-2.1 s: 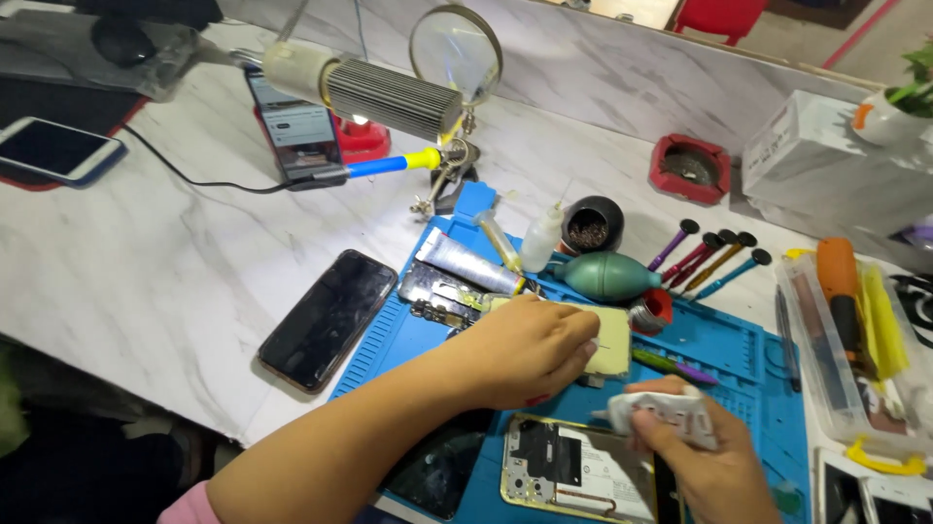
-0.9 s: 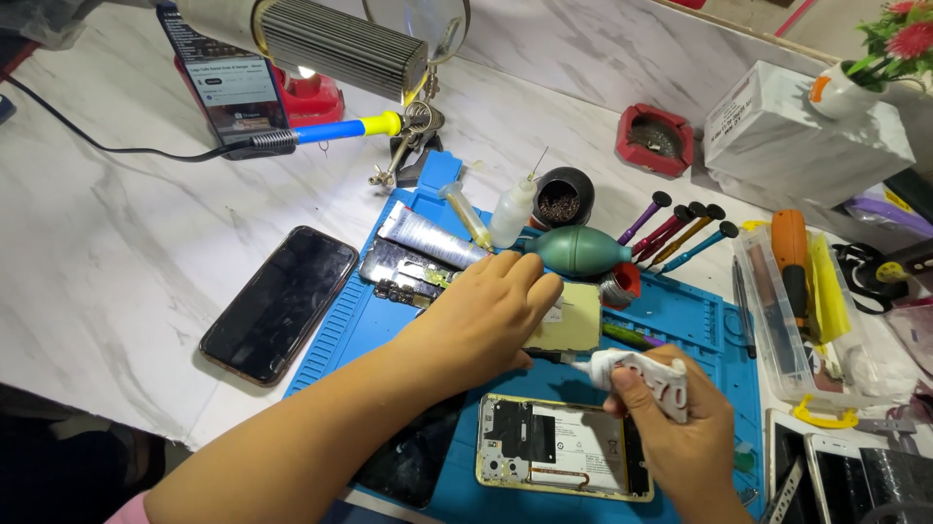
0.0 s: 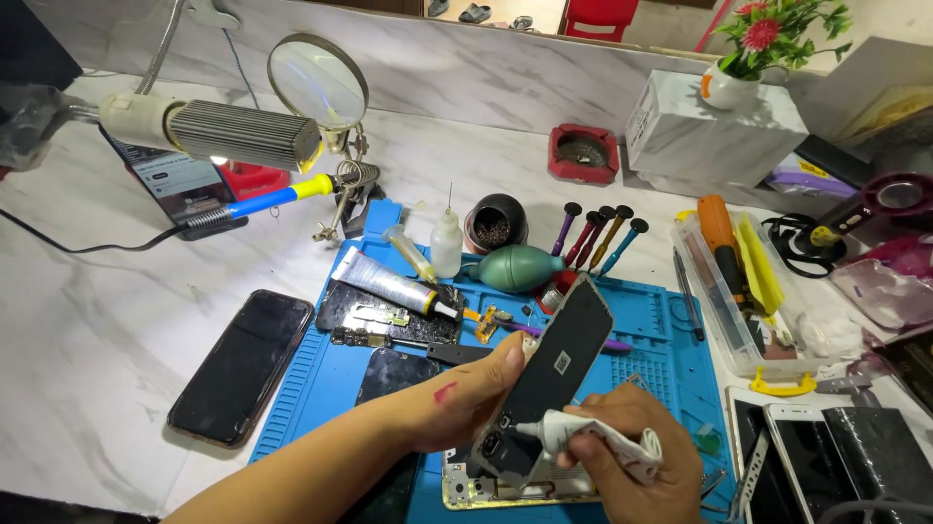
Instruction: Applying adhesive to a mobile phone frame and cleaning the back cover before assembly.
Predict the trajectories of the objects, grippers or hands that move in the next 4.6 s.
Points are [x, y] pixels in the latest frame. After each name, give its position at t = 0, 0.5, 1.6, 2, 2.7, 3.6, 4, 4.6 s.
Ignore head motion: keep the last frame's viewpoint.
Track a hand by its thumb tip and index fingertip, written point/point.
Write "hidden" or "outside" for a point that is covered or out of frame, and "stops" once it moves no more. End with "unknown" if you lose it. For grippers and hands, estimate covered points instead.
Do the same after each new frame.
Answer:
pale yellow phone back cover: [545, 378] [556, 407] [555, 428] [557, 427] [559, 427] [560, 416] [557, 408] [546, 394]
white B-7000 glue tube: [595, 438] [597, 439] [655, 408] [649, 413] [682, 402] [727, 383] [721, 382] [720, 379]
left hand: [519, 347]/[566, 373] [526, 371]/[544, 360] [540, 391]/[537, 423] [541, 386]/[545, 420] [541, 382]/[554, 422] [541, 370]/[582, 430] [532, 368]/[577, 443] [520, 348]/[575, 402]
right hand: [581, 428]/[570, 409] [577, 434]/[572, 409] [633, 401]/[637, 389] [631, 406]/[640, 401] [661, 392]/[673, 385] [705, 369]/[712, 360] [703, 375]/[713, 359] [701, 367]/[705, 359]

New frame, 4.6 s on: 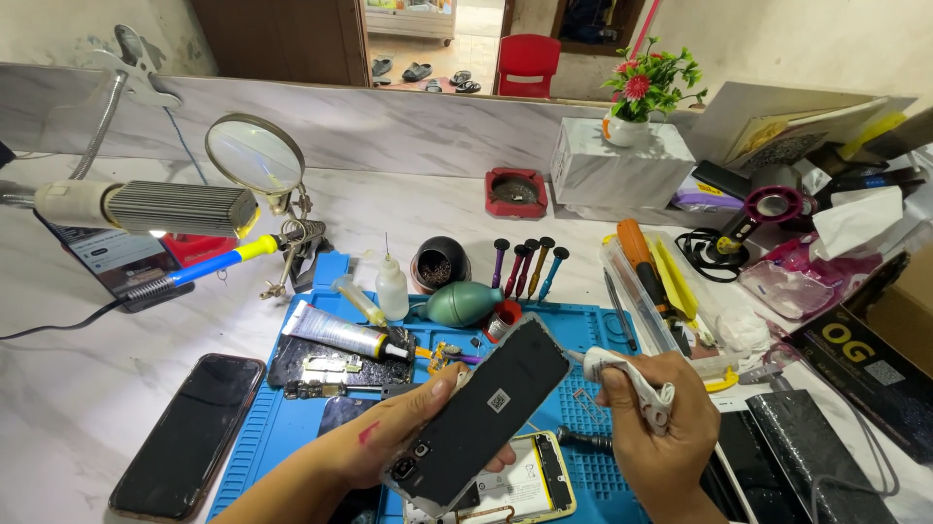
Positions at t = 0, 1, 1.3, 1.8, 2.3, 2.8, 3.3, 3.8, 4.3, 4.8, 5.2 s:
pale yellow phone back cover: [478, 415] [471, 406] [469, 399] [466, 395] [467, 389] [465, 382] [464, 375] [460, 364] [467, 363] [473, 369] [461, 359]
white B-7000 glue tube: [627, 381] [629, 385] [623, 386] [599, 401] [582, 409] [560, 429] [538, 451] [517, 472] [502, 486] stops
left hand: [448, 376]/[508, 420] [434, 371]/[490, 396] [430, 367]/[498, 389] [424, 364]/[499, 392] [429, 357]/[497, 388] [423, 351]/[492, 383] [423, 350]/[477, 383] [414, 342]/[487, 356] [424, 341]/[490, 354] [429, 345]/[492, 365] [414, 338]/[489, 351]
right hand: [611, 373]/[614, 365] [614, 377]/[618, 369] [608, 380]/[612, 373] [585, 392]/[584, 385] [565, 402]/[567, 387] [542, 424]/[544, 399] [517, 446]/[517, 424] [498, 462]/[495, 447] [476, 477]/[474, 462] [481, 481]/[474, 458] [484, 476]/[480, 459]

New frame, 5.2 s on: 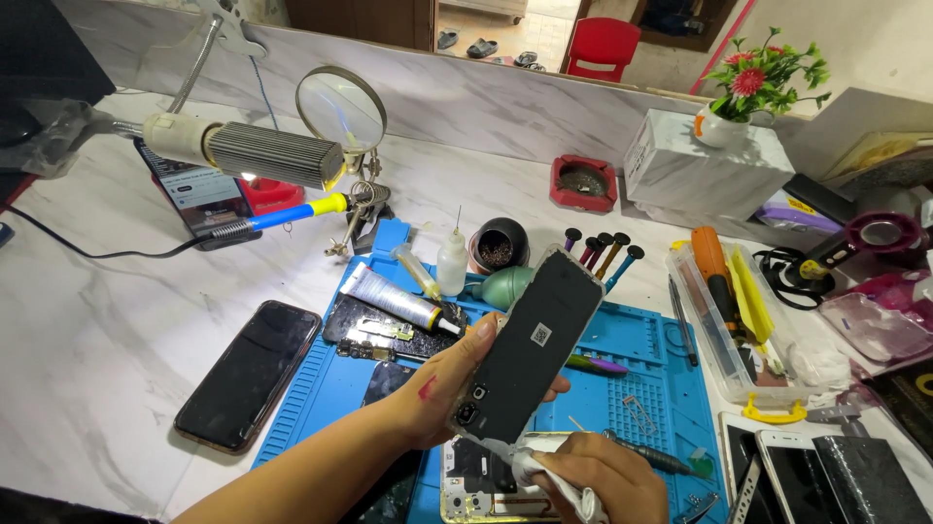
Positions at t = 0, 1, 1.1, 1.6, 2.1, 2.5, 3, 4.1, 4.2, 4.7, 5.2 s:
pale yellow phone back cover: [528, 348] [544, 370] [550, 374] [556, 381] [549, 372] [539, 359] [530, 349] [575, 393] [574, 393] [578, 387] [546, 363]
white B-7000 glue tube: [555, 482] [560, 493] [555, 492] [550, 488] [547, 490] [557, 488] [563, 476] [641, 431] [641, 431] [595, 435] [696, 368]
left hand: [486, 319]/[555, 344] [510, 353]/[552, 373] [520, 358]/[546, 383] [524, 366]/[557, 389] [517, 354]/[559, 377] [499, 339]/[545, 365] [490, 329]/[548, 347] [562, 445]/[544, 399] [563, 444]/[544, 399] [569, 450]/[537, 409] [541, 410]/[538, 316]
right hand: [533, 469]/[530, 451] [546, 489]/[544, 463] [537, 484]/[536, 462] [529, 480]/[529, 458] [525, 480]/[524, 460] [534, 479]/[532, 455] [545, 465]/[548, 443] [620, 414]/[624, 421] [617, 412]/[624, 421] [575, 426]/[588, 422] [683, 362]/[698, 337]

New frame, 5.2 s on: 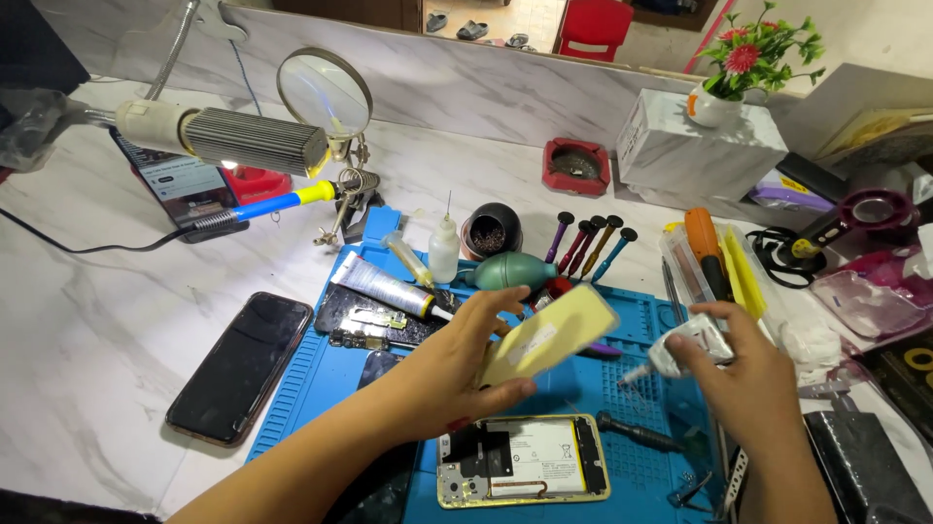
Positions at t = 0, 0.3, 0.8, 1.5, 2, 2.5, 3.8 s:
pale yellow phone back cover: [536, 342] [543, 393] [542, 408] [517, 457] stops
white B-7000 glue tube: [688, 345] [671, 354] stops
left hand: [532, 388]/[528, 295] [510, 432]/[566, 388] [537, 444]/[574, 362] [510, 420]/[529, 401] [454, 452]/[471, 418] [451, 445]/[475, 414] [438, 432]/[456, 416]
right hand: [674, 338]/[689, 313] [673, 334]/[677, 298] [566, 442]/[571, 367] [573, 523]/[524, 443] outside/[524, 450] [570, 520]/[525, 453] [541, 501]/[514, 414]

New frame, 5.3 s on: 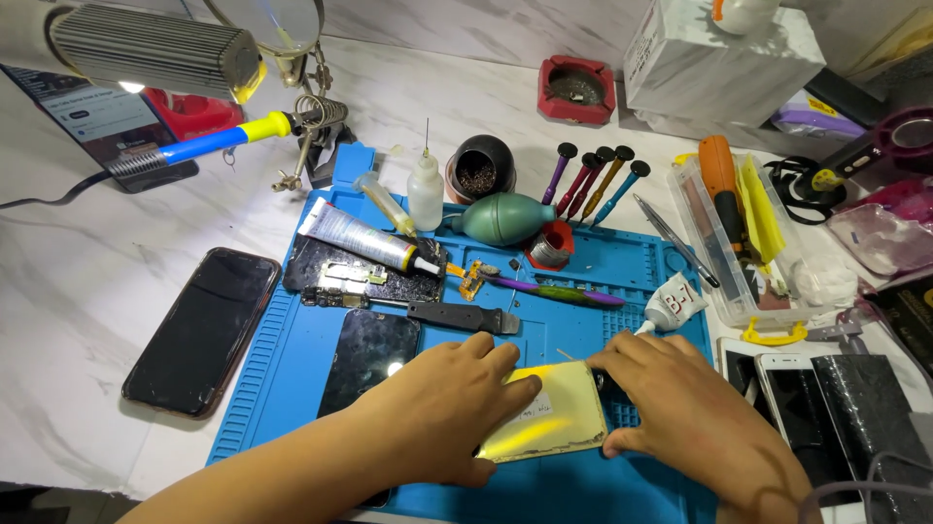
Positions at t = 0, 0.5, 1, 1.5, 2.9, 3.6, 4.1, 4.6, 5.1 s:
pale yellow phone back cover: [525, 416] [522, 419] [522, 419] [530, 422] [540, 426] [549, 423] [549, 421] [548, 419] [552, 433]
black metal precision screwdriver: [630, 390] [630, 390] [630, 390] [630, 390] hidden [649, 384] [675, 383] [657, 390] [657, 390]
left hand: [495, 476]/[535, 391] [493, 478]/[527, 398] [529, 477]/[565, 389] [531, 469]/[551, 389] [525, 489]/[543, 405] [538, 478]/[538, 399] [537, 479]/[537, 399] [538, 474]/[534, 397] [537, 494]/[558, 416]
right hand: [607, 464]/[586, 369] [600, 470]/[578, 371] [600, 430]/[576, 373] [594, 433]/[602, 403] [608, 473]/[583, 365] [662, 375]/[653, 386] [663, 400]/[649, 377] [656, 459]/[603, 424] [634, 463]/[620, 421]

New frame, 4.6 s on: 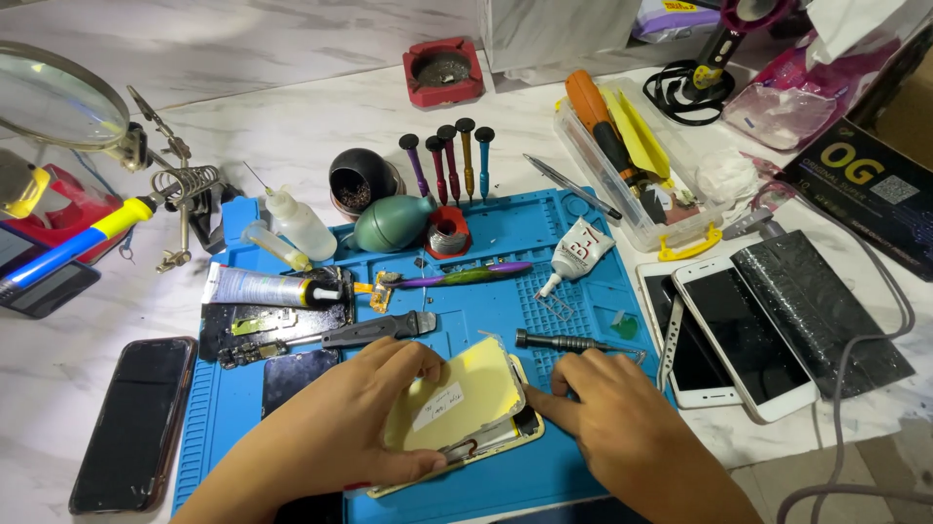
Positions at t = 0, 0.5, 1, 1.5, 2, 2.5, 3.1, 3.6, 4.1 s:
pale yellow phone back cover: [449, 405] [463, 416] [463, 419] [467, 419] [459, 419] [458, 419] [453, 427] [444, 424] [456, 414]
left hand: [445, 462]/[434, 388] [463, 478]/[468, 397] [467, 488]/[483, 397] [472, 481]/[482, 395] [470, 480]/[476, 404] [463, 486]/[480, 405] [452, 488]/[463, 414] [435, 489]/[443, 411] [447, 477]/[447, 407]
right hand: [581, 406]/[525, 389] [544, 420]/[526, 383] [518, 462]/[525, 432] [517, 455]/[517, 397] [510, 443]/[523, 420] [528, 402]/[524, 361] [536, 361]/[513, 374] [547, 386]/[507, 358] [560, 393]/[517, 380]

